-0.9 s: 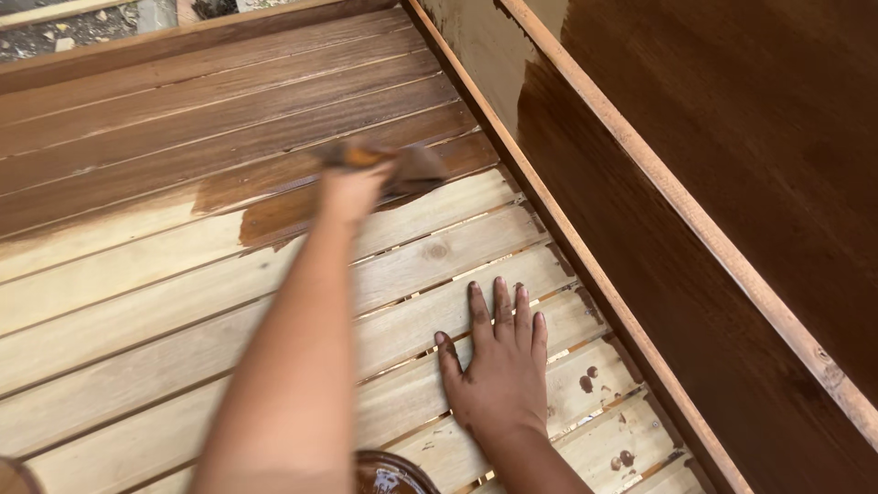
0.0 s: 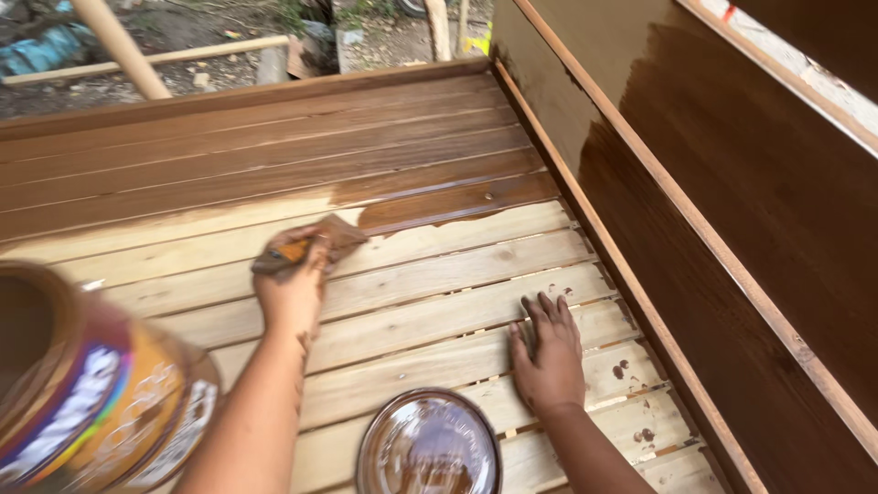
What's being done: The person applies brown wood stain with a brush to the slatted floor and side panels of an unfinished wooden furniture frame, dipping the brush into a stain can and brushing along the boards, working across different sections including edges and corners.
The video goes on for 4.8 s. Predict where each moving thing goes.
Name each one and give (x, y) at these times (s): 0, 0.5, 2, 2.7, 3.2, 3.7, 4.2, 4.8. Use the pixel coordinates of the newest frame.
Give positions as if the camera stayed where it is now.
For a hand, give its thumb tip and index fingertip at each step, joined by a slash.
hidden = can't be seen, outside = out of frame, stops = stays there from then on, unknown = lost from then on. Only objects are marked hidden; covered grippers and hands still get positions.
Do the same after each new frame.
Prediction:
paintbrush with orange and black handle: (310, 244) outside outside outside outside (318, 258) (444, 225) (405, 232)
left hand: (325, 243)/(317, 233) outside outside outside outside (305, 245)/(314, 233) (459, 229)/(452, 216) (418, 239)/(416, 224)
right hand: (513, 326)/(527, 298) (467, 360)/(474, 331) (352, 399)/(372, 353) (354, 400)/(374, 355) (415, 379)/(431, 341) (515, 358)/(532, 318) (501, 353)/(525, 311) (506, 356)/(526, 314)

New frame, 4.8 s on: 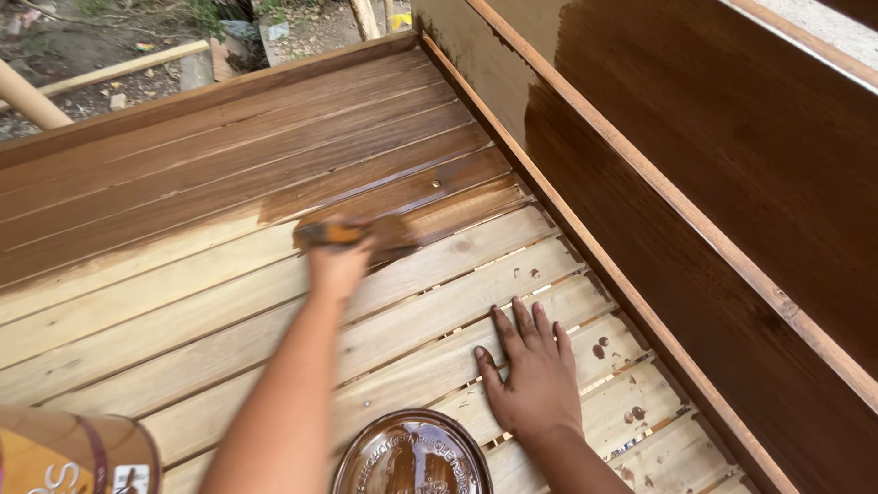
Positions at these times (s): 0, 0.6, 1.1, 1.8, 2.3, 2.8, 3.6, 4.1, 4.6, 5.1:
paintbrush with orange and black handle: (354, 235) (438, 197) (367, 228) (412, 203) (455, 196) (505, 174) (508, 160) (410, 191) (345, 450) (358, 475)
left hand: (370, 239)/(365, 223) (446, 198)/(436, 192) (377, 229)/(362, 216) (427, 201)/(417, 191) (461, 199)/(443, 187) (514, 175)/(502, 165) (524, 165)/(511, 159) (426, 189)/(414, 177) (336, 452)/(340, 433) (326, 491)/outside
right hand: (480, 350)/(495, 300) (476, 354)/(497, 306) (477, 350)/(496, 302) (475, 352)/(496, 303) (475, 357)/(496, 307) (481, 374)/(498, 309) (473, 369)/(493, 310) (473, 350)/(495, 305) (497, 355)/(506, 310) (473, 381)/(485, 320)

